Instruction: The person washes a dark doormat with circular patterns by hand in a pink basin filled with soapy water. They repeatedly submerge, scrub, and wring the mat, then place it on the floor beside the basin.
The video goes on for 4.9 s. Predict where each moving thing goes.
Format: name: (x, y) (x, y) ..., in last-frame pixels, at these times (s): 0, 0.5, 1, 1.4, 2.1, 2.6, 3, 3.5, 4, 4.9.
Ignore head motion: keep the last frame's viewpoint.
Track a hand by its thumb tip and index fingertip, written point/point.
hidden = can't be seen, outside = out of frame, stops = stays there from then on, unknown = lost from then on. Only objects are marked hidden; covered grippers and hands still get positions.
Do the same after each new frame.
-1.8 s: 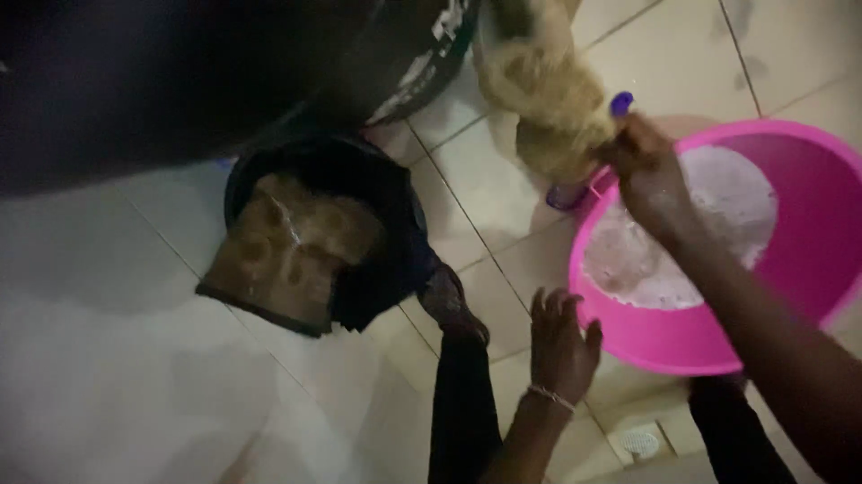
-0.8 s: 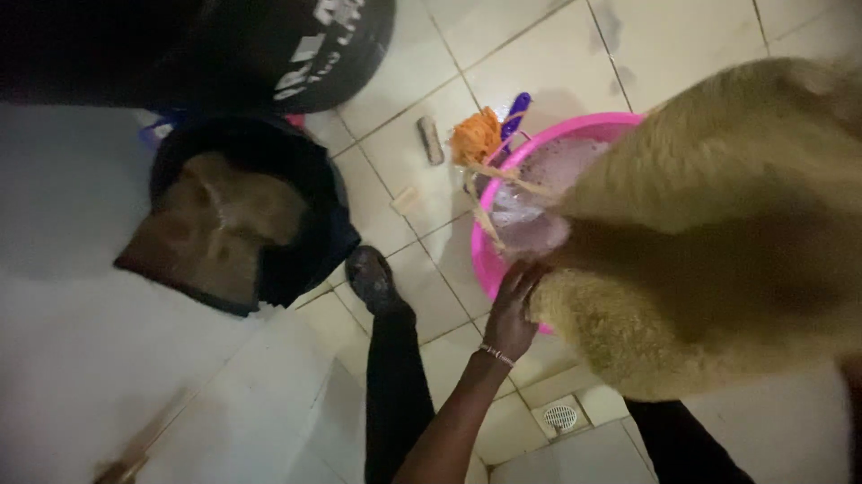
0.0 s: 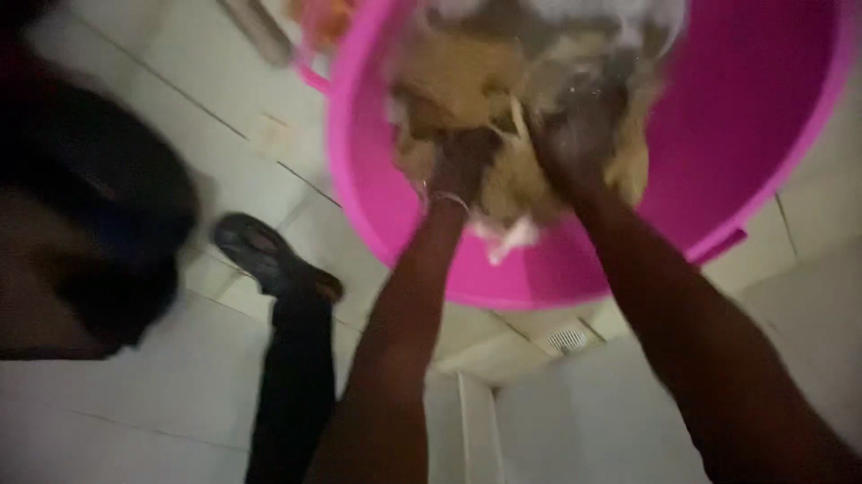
tan shaggy mat: (519, 134) (491, 156) (519, 116) (454, 109) (491, 117) (483, 98) (477, 114) (456, 122) (506, 238) (508, 307)
green soap dish: hidden hidden hidden hidden (589, 141) outside outside stops
left hand: (470, 163)/(479, 141) (443, 117)/(433, 98) (427, 106)/(411, 110) (368, 160)/(344, 141) (534, 243)/(522, 203) (560, 264)/(534, 220) (534, 288)/(511, 267) (498, 244)/(480, 229) (562, 234)/(537, 219) (422, 237)/(394, 203)
right hand: (542, 154)/(596, 108) (523, 139)/(531, 118) (514, 151)/(518, 114) (542, 110)/(546, 103) (575, 155)/(572, 152) outside (392, 39)/outside (434, 81)/(458, 27) (600, 324)/(608, 282) (664, 377)/(629, 315)

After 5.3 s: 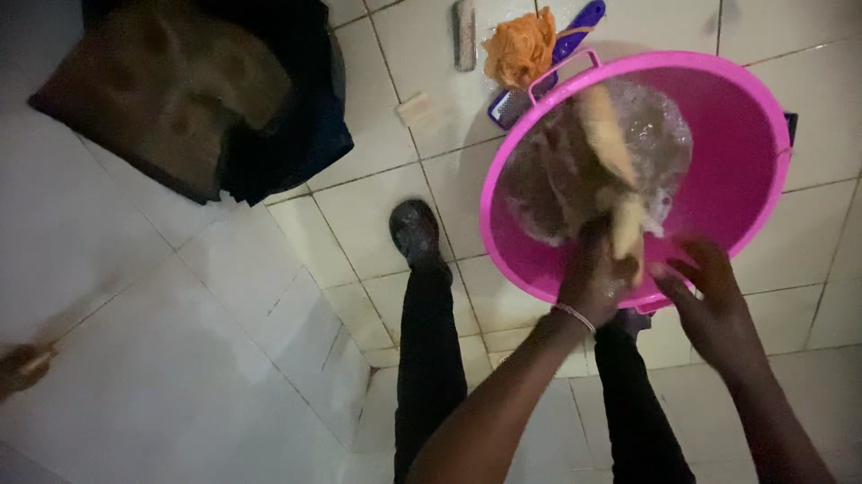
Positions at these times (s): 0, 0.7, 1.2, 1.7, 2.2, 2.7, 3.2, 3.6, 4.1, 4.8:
tan shaggy mat: (606, 175) (579, 167) (623, 266) (644, 246) (623, 305) (606, 213) (624, 126) (624, 126) (646, 147) (621, 242)
left hand: (639, 260)/(628, 230) (583, 245)/(562, 216) (619, 266)/(597, 247) (639, 288)/(643, 241) (596, 226)/(569, 196) (587, 224)/(552, 196) (517, 237)/(506, 215) (509, 244)/(498, 229) (540, 239)/(524, 215) (579, 290)/(567, 267)
right hand: (650, 276)/(673, 241) (573, 110)/(589, 95) (632, 322)/(631, 317) (622, 206)/(657, 177) (632, 383)/(635, 329) (659, 234)/(669, 218) (425, 118)/(410, 100) (423, 96)/(425, 91) (538, 149)/(562, 135) (625, 274)/(625, 262)

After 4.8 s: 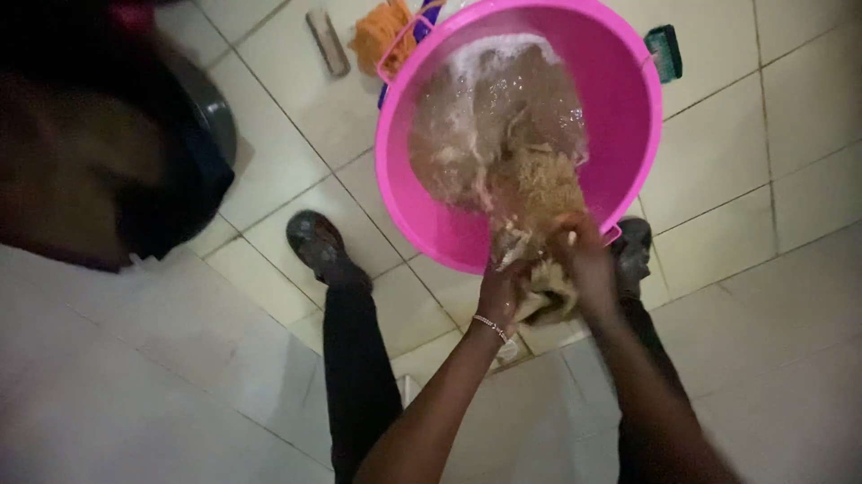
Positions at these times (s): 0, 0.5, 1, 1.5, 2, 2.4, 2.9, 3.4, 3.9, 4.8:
tan shaggy mat: (536, 215) (536, 200) (624, 273) (714, 300) (600, 216) (619, 257) (686, 279) (690, 289) (621, 275) (574, 266)
pale soap bar: hidden hidden (620, 334) (694, 223) (693, 232) (692, 239) (690, 247) (686, 219) hidden hidden
left hand: (521, 267)/(507, 246) (528, 239)/(526, 228) (573, 250)/(573, 249) (616, 267)/(595, 236) (565, 186)/(561, 176) (563, 198)/(550, 173) (597, 270)/(608, 253) (583, 266)/(572, 238) (559, 292)/(572, 288) (520, 264)/(499, 250)
right hand: (547, 247)/(548, 232) (576, 224)/(563, 226) (626, 320)/(638, 294) (666, 232)/(673, 213) (655, 193)/(635, 181) (639, 215)/(617, 191) (679, 238)/(637, 242) (699, 232)/(673, 207) (630, 252)/(601, 243) (607, 255)/(602, 234)

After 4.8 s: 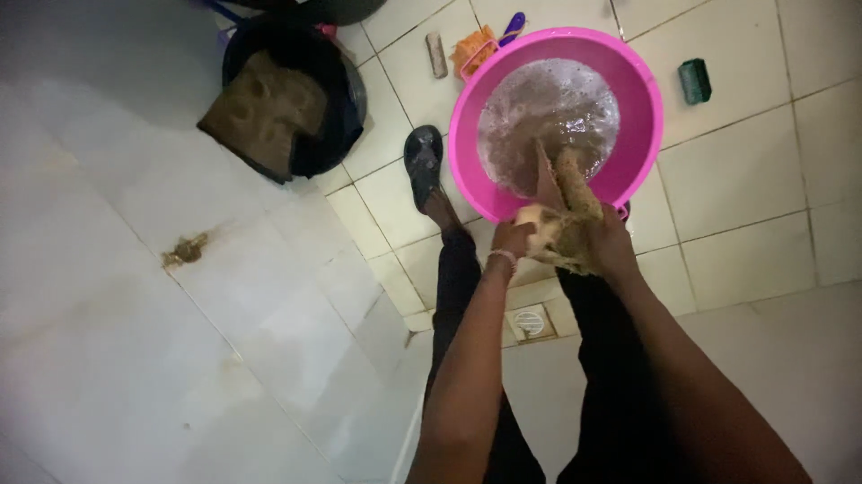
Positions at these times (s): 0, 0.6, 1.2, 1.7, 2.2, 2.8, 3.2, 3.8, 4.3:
tan shaggy mat: (563, 215) (554, 219) (581, 225) (596, 187) (592, 192) (577, 190) (577, 164) (565, 205) (556, 195)
left hand: (536, 227)/(526, 220) (514, 224)/(515, 231) (506, 207)/(534, 210) (547, 209)/(529, 209) (570, 227)/(575, 219) (564, 182)/(573, 197) (580, 200)/(579, 205) (551, 184)/(551, 193) (534, 167)/(531, 179)
right hand: (588, 214)/(593, 206) (606, 235)/(598, 207) (634, 213)/(618, 207) (607, 218)/(605, 217) (609, 197)/(604, 202) (565, 215)/(572, 216) (578, 171)/(611, 159) (574, 207)/(574, 206) (578, 143)/(578, 139)

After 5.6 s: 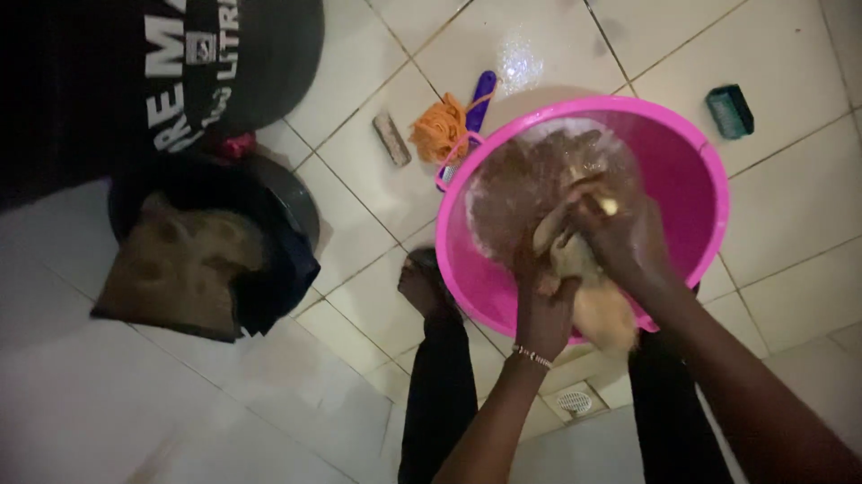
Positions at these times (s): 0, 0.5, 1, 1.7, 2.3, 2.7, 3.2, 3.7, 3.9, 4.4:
tan shaggy mat: (579, 262) (545, 239) (565, 263) (575, 319) (570, 284) (610, 286) (580, 286) (598, 316) (600, 315) (583, 292)
pale soap bar: (607, 206) (584, 249) (595, 262) (582, 238) (616, 257) hidden hidden hidden hidden (643, 322)
left hand: (584, 281)/(558, 243) (552, 283)/(549, 284) (572, 257)/(594, 261) (563, 280)/(571, 288) (569, 285)/(574, 282) (580, 293)/(594, 289) (575, 288)/(581, 270) (578, 277)/(585, 254) (589, 287)/(610, 271) (578, 283)/(598, 285)
right hand: (564, 218)/(562, 204) (573, 261)/(569, 264) (572, 262)/(579, 254) (566, 243)/(577, 242) (595, 278)/(594, 286) (605, 240)/(622, 227) (576, 336)/(594, 319) (630, 264)/(614, 253) (644, 269)/(602, 276) (617, 319)/(629, 290)

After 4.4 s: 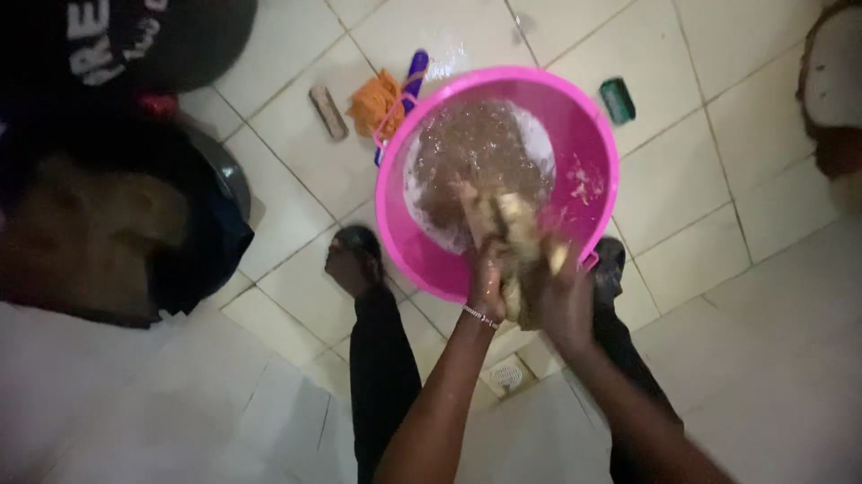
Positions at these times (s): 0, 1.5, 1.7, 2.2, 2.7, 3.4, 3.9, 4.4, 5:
tan shaggy mat: (512, 242) (504, 235) (487, 234) (504, 234) (508, 232) (501, 222) (493, 239) (515, 199) (523, 246)
pale soap bar: (558, 257) (542, 307) (524, 289) (549, 224) (533, 208) (516, 243) (516, 284) (538, 217) (590, 179)
left hand: (508, 239)/(524, 242) (501, 255)/(539, 263) (508, 267)/(522, 264) (495, 252)/(507, 246) (511, 262)/(511, 273) (491, 253)/(501, 248) (482, 226)/(499, 222) (497, 246)/(511, 241) (511, 237)/(494, 225)
right hand: (537, 253)/(547, 234) (519, 280)/(530, 272) (510, 269)/(516, 269) (529, 221)/(534, 226) (499, 225)/(522, 213) (495, 261)/(513, 240) (490, 267)/(517, 248) (500, 243)/(518, 207) (563, 190)/(572, 181)

